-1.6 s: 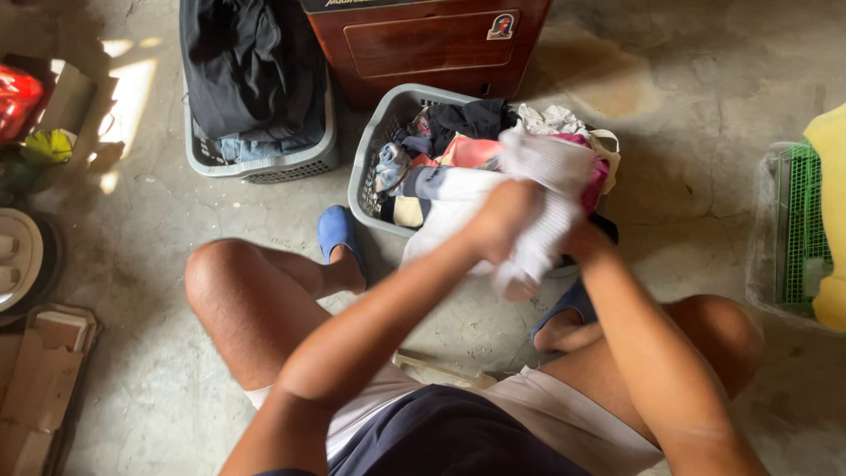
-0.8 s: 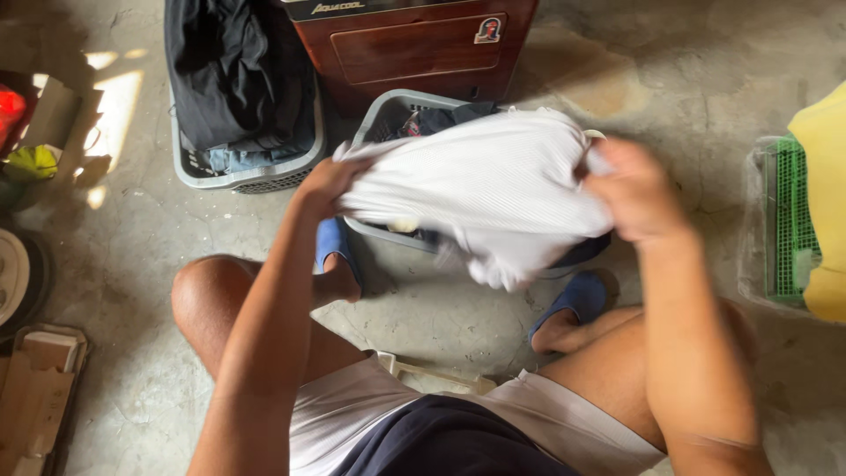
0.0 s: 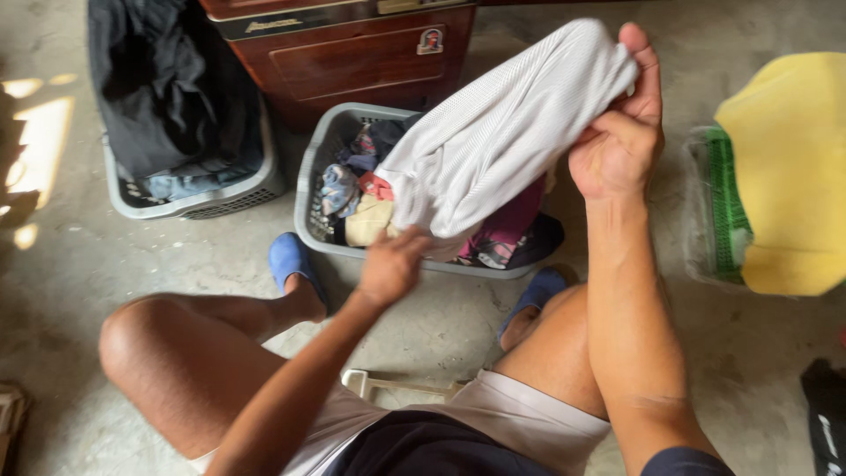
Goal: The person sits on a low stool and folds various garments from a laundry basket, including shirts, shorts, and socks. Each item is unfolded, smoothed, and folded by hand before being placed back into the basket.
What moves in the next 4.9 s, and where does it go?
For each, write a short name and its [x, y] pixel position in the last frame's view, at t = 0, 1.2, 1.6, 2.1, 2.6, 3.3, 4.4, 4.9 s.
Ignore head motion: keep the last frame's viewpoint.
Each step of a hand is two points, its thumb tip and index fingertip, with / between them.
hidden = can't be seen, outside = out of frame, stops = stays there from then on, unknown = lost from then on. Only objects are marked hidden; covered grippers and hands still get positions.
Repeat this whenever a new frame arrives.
white polo shirt with navy collar: [502, 132] [375, 182] [434, 196] [404, 163] [399, 157] [404, 145] [447, 219] [432, 200]
left hand: [416, 250]/[427, 238] [194, 59]/[193, 70] [454, 227]/[442, 202] [385, 77]/[408, 91] [391, 113]/[324, 158] [438, 71]/[382, 8] [436, 199]/[426, 175] [430, 155]/[419, 152]
right hand: [596, 116]/[633, 30] [503, 153]/[507, 160] [462, 132]/[458, 150] [462, 160]/[444, 165] [464, 154]/[442, 151] [467, 145]/[481, 153] [436, 132]/[438, 136] [456, 108]/[451, 116]

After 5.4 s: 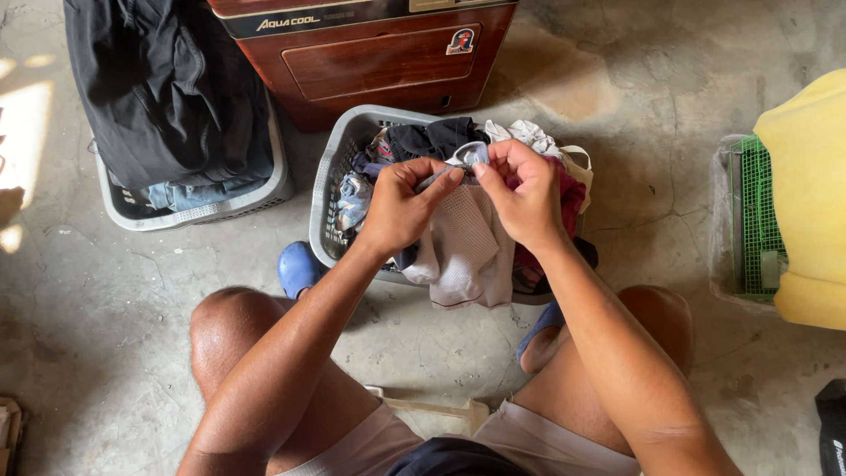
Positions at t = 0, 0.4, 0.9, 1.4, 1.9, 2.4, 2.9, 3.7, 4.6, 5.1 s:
left hand: [459, 174]/[462, 183] [461, 179]/[461, 182] [464, 188]/[454, 184] [458, 188]/[457, 192] [462, 185]/[465, 179] [474, 194]/[463, 191] [466, 184]/[463, 183] [442, 171]/[431, 164] [455, 197]/[454, 201] [462, 197]/[463, 200]
right hand: [477, 166]/[480, 164] [474, 173]/[474, 170] [476, 180]/[476, 176] [470, 189]/[471, 180] [481, 182]/[479, 174] [490, 172]/[491, 168] [484, 182]/[486, 174] [471, 186]/[465, 186] [492, 173]/[482, 170] [491, 168]/[481, 165]

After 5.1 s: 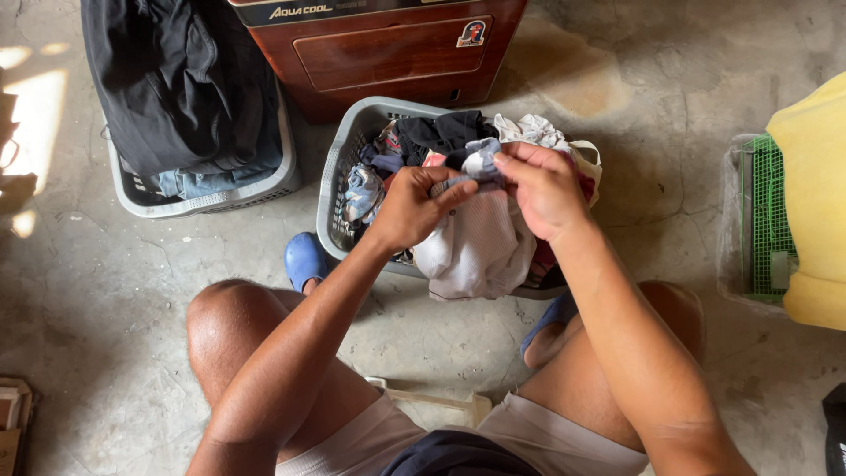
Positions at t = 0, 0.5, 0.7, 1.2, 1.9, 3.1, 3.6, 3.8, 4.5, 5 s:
white polo shirt with navy collar: [476, 235] [470, 238] [465, 245] [471, 246] [481, 228] [387, 137] stops
magenta garment: [582, 188] [582, 188] [582, 188] [582, 188] [582, 188] [447, 164] [404, 200] [349, 192] stops
gray floral garment: hidden hidden hidden hidden hidden [513, 233] [486, 231] [457, 209] [365, 147] [404, 189]
small black garment: hidden hidden hidden hidden hidden [562, 198] [562, 198] [533, 190] [426, 170] [442, 218]
off-white shorts: [531, 130] [531, 130] [531, 130] [531, 130] [531, 130] [531, 130] [531, 130] [531, 130] [530, 146] [566, 165]
left hand: [472, 186]/[472, 189] [465, 177]/[459, 181] [463, 183]/[462, 187] [473, 174]/[476, 168] [470, 166]/[479, 136] [414, 222]/[394, 179] [419, 251]/[404, 210] [424, 251]/[408, 190] [357, 170]/[353, 158] [434, 241]/[421, 221]
right hand: [501, 158]/[491, 155] [479, 175]/[479, 169] [475, 184]/[477, 173] [486, 168]/[485, 159] [519, 162]/[502, 141] [419, 211]/[457, 178] [503, 223]/[519, 213] [456, 208]/[463, 208] [538, 183]/[557, 165] [589, 142]/[588, 135]

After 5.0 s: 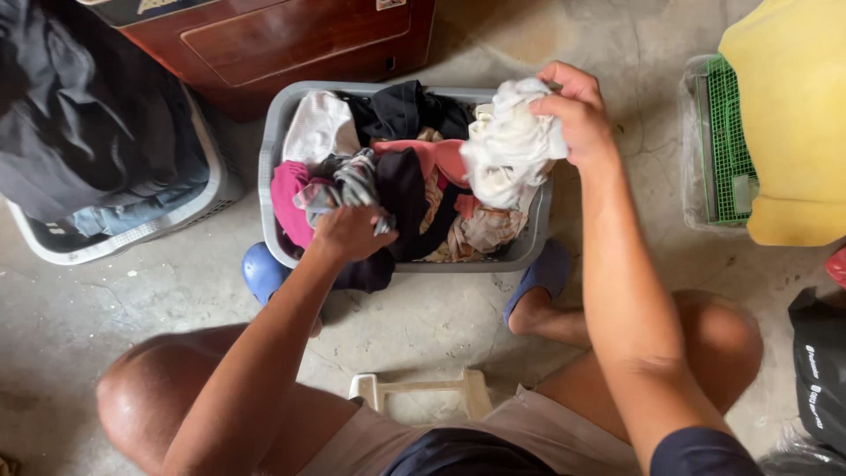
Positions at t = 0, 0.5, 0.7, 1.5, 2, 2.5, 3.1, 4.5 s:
gray floral garment: [344, 192] [287, 279] stops
small black garment: [390, 218] [339, 289] stops
off-white shorts: [510, 143] [415, 272] [413, 259] [432, 220] [448, 282] [429, 227] [413, 193] [435, 285]
left hand: [391, 238]/[374, 217] [423, 224]/[416, 221] [362, 192]/[380, 192] [376, 182]/[392, 198] [525, 334]/[550, 313] [389, 199]/[400, 193] [417, 221]/[440, 243] [458, 319]/[478, 305]
right hand: [533, 109]/[532, 101] [476, 185]/[482, 197] [495, 181]/[508, 207] [488, 229]/[519, 167] [399, 223]/[387, 200] [401, 172]/[379, 161] [440, 196]/[411, 150] [390, 248]/[379, 236]

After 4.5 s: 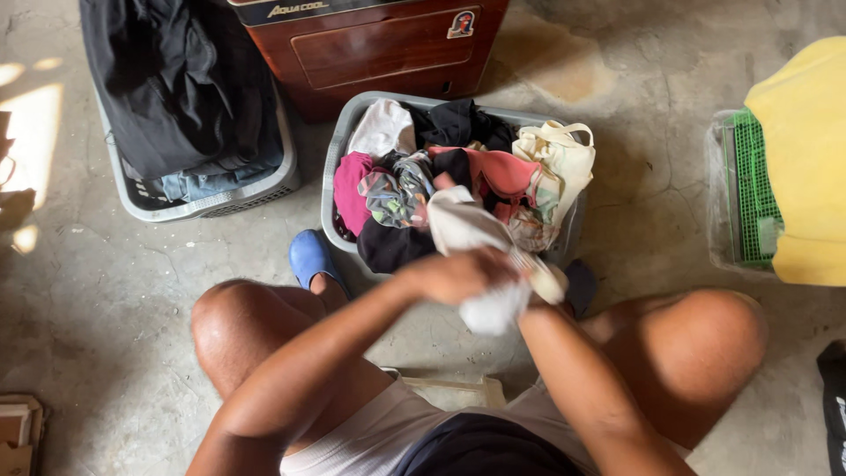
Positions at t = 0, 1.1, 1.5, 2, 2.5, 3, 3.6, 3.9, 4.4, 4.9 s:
off-white shorts: [482, 258] [420, 195] [415, 213] [409, 208] stops
large black garment: [460, 126] [460, 126] [451, 87] [478, 91] [436, 101] [431, 130] [423, 124] stops
beige and peach patterned garment: [531, 230] [531, 230] [531, 230] [531, 230] [531, 230] [531, 230] [510, 227] [430, 165] [428, 207] [429, 195]
coral pink bra: [496, 173] [496, 173] [496, 173] [496, 173] [496, 173] [496, 173] [496, 173] [496, 173] [521, 169] [494, 179]
left hand: [503, 286]/[521, 278] [407, 220]/[377, 169] [405, 224]/[373, 194] [392, 245]/[380, 204] [378, 216]/[361, 206] [424, 223]/[393, 178] [402, 205]/[386, 160] [395, 182]/[389, 167] [430, 216]/[405, 177] [414, 197]/[400, 158]
right hand: [445, 223]/[436, 212] [466, 191]/[476, 188] [464, 132]/[451, 117] [523, 73]/[518, 85] [458, 53]/[440, 38] [429, 234]/[429, 228] [493, 235]/[506, 226] [436, 181]/[449, 185] [513, 203]/[510, 210] [523, 227]/[529, 231]

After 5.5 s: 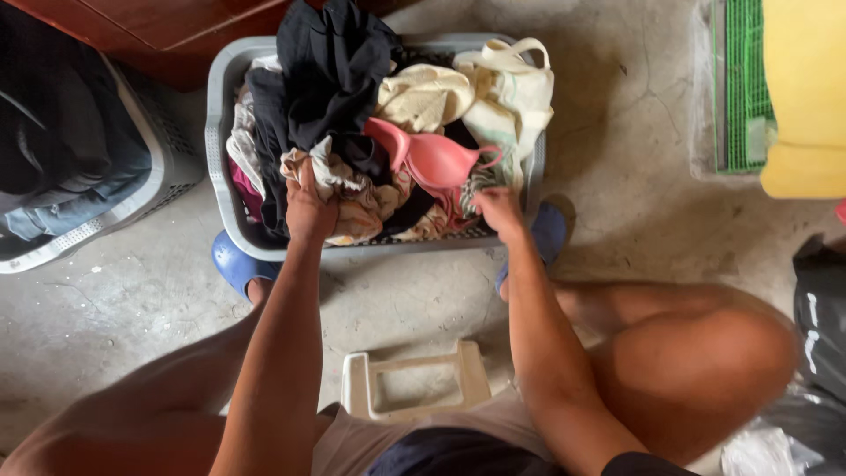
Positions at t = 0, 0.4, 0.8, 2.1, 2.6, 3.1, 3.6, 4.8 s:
beige and peach patterned garment: [341, 201] [341, 221] [276, 325] stops
green and white striped garment: [478, 189] [468, 238] [386, 328] [362, 293] [467, 250] [399, 255] [445, 316] [409, 391]
left hand: [339, 192]/[309, 146] [372, 183]/[318, 143] [362, 225]/[387, 197] [383, 255]/[380, 217] [403, 233]/[391, 209] [290, 192]/[367, 185] [365, 271]/[412, 257] [415, 320]/[428, 302]
right hand: [470, 190]/[470, 200] [526, 174]/[518, 178] [414, 298]/[418, 243] [423, 238]/[419, 226] [523, 164]/[504, 161] [491, 235]/[498, 211] [537, 253]/[511, 245] [419, 324]/[405, 287]

